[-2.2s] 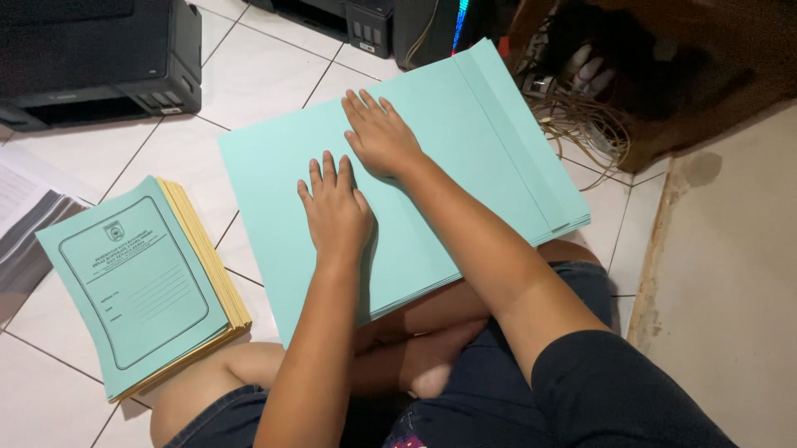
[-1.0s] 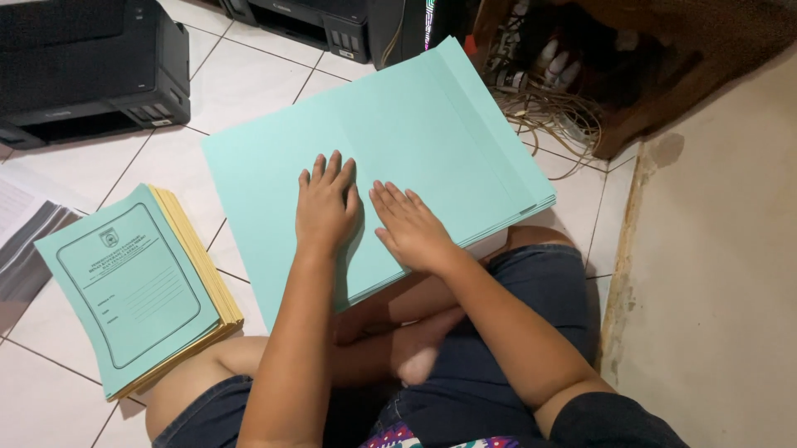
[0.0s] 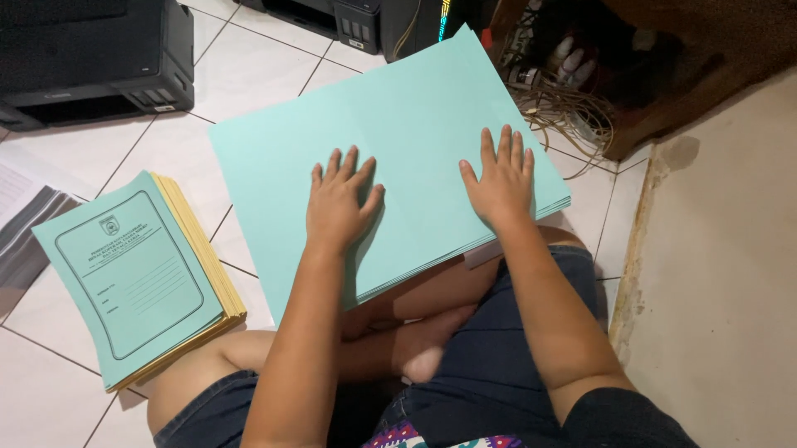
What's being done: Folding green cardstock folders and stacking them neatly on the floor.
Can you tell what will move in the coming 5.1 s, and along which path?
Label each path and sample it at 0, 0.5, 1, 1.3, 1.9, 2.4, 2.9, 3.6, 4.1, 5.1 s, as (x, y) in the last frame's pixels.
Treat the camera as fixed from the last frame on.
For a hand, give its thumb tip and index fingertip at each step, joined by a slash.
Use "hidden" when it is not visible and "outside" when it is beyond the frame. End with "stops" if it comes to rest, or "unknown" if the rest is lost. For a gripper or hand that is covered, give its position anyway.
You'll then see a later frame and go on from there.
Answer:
green cardstock folder: (386, 172) (382, 170) (389, 176) (392, 177) (388, 177) (384, 178) (390, 176) (399, 182) (398, 175) (398, 184)
left hand: (381, 187)/(374, 161) (386, 188)/(360, 149) (384, 182)/(356, 149) (384, 180)/(348, 147) (383, 176)/(349, 149) (371, 178)/(344, 148) (364, 173)/(337, 147) (420, 233)/(391, 192) (365, 116)/(349, 95) (404, 209)/(390, 179)
right hand: (461, 161)/(487, 135) (431, 96)/(443, 59) (424, 64)/(433, 37) (461, 98)/(472, 66) (485, 156)/(494, 124) (444, 77)/(453, 45) (448, 83)/(457, 52) (476, 147)/(481, 118) (479, 142)/(485, 114) (469, 162)/(487, 131)

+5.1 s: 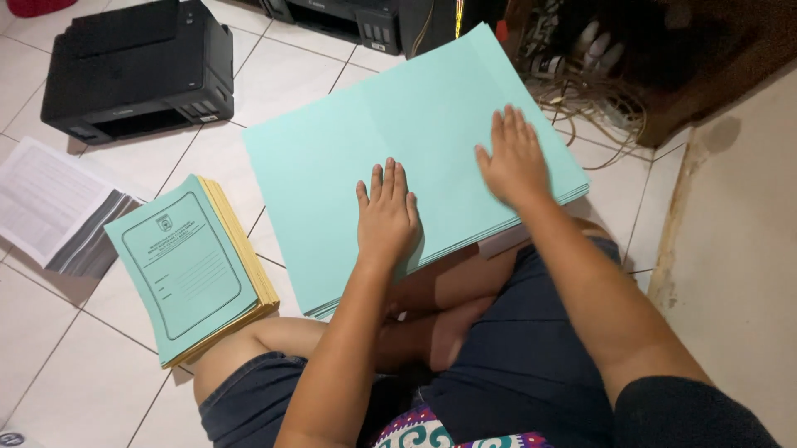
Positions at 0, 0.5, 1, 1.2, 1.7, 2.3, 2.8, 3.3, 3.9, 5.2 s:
left hand: (411, 194)/(399, 166) (421, 198)/(400, 165) (418, 197)/(393, 163) (416, 196)/(393, 163) (415, 193)/(395, 165) (376, 100)/(359, 84) (423, 209)/(412, 177) (391, 218)/(377, 189) (416, 215)/(400, 177) (391, 151)/(371, 126)
right hand: (476, 148)/(494, 117) (488, 149)/(511, 114) (446, 67)/(457, 34) (448, 69)/(461, 36) (463, 110)/(484, 81) (469, 104)/(492, 80) (461, 112)/(484, 84) (403, 208)/(390, 181) (500, 147)/(521, 115) (498, 152)/(521, 119)

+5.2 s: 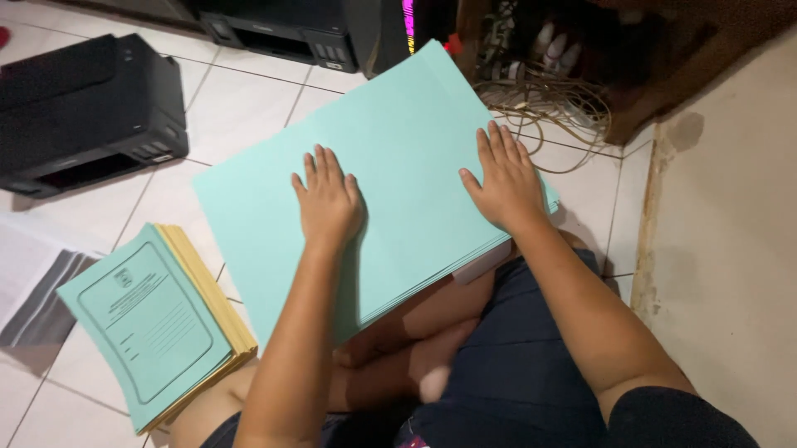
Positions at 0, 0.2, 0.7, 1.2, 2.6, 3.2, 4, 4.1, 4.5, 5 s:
left hand: (352, 178)/(329, 153) (362, 202)/(339, 175) (373, 219)/(357, 189) (334, 221)/(318, 190) (323, 127)/(310, 107) (358, 205)/(337, 172) (354, 268)/(347, 236) (352, 268)/(345, 237) (323, 294)/(320, 261) (116, 395)/(101, 396)
right hand: (462, 171)/(482, 134) (461, 169)/(482, 133) (456, 169)/(474, 135) (337, 188)/(329, 153) (436, 147)/(456, 111) (437, 150)/(455, 116) (362, 243)/(356, 204) (360, 239)/(349, 204) (337, 238)/(334, 201) (162, 377)/(160, 336)

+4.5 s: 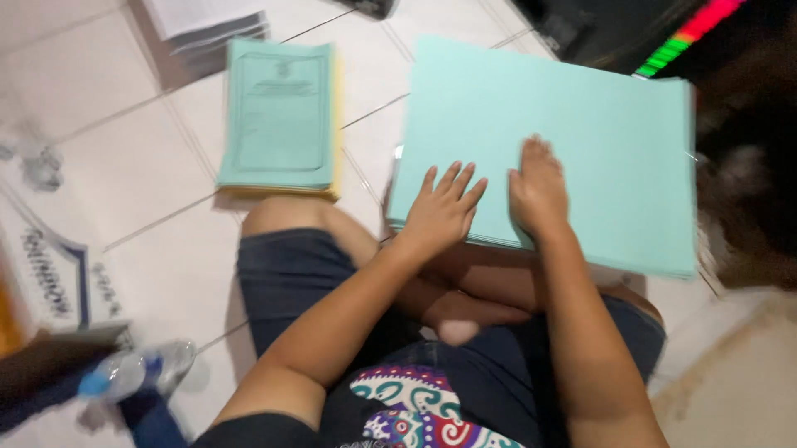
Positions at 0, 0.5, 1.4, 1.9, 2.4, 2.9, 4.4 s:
green cardstock folder: (548, 159) (475, 135) stops
green cardstock folder with printed cover: (279, 115) (283, 120) (265, 113) outside (590, 85) (609, 170) (606, 174)
left hand: (465, 207)/(479, 181) (242, 168)/(230, 161) (221, 167)/(213, 162) (219, 111)/(200, 90) (500, 147)/(515, 165) (555, 211)/(558, 180) (559, 216)/(557, 175)
right hand: (506, 173)/(522, 144) (298, 179)/(310, 149) (284, 188)/(297, 175) (356, 134)/(387, 92) (662, 211)/(686, 188) (698, 242)/(706, 220) (692, 244)/(698, 225)

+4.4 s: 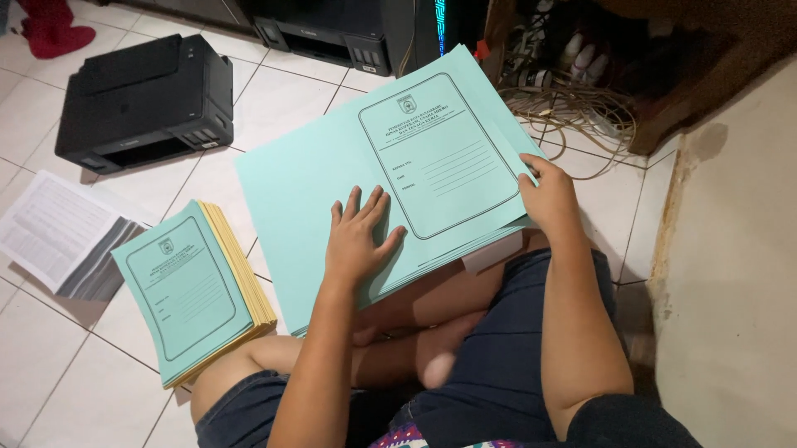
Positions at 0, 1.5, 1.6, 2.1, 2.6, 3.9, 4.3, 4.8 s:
right hand: (525, 177)/(523, 158) (530, 180)/(523, 162) (531, 179)/(524, 162) (536, 182)/(528, 163) (540, 184)/(532, 161) (527, 181)/(525, 162) (514, 177)/(518, 152) (485, 165)/(446, 160)

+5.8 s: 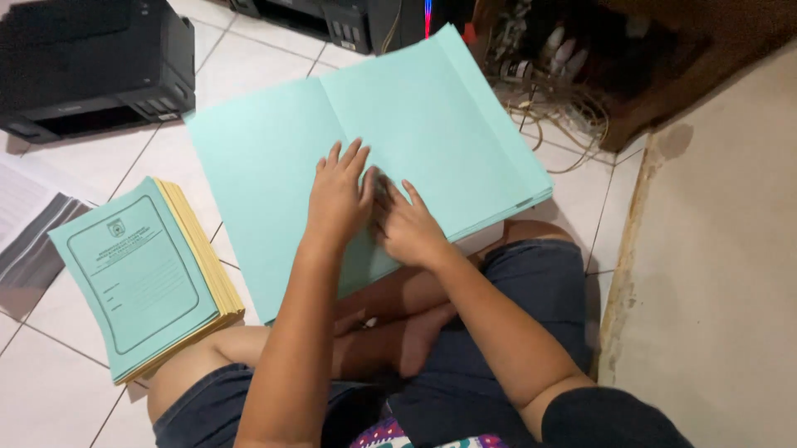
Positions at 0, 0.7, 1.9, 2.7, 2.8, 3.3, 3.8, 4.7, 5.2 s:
left hand: (373, 175)/(371, 149) (349, 181)/(341, 152) (371, 184)/(357, 159) (359, 169)/(344, 145) (359, 167)/(344, 143) (358, 169)/(335, 141) (354, 168)/(336, 143) (360, 140)/(332, 119) (337, 120)/(312, 97)
right hand: (376, 231)/(367, 204) (348, 159)/(341, 126) (443, 145)/(460, 117) (473, 167)/(485, 135) (474, 166)/(486, 133) (418, 71)/(427, 38) (431, 93)/(444, 61) (443, 127)/(463, 96) (446, 130)/(464, 95)

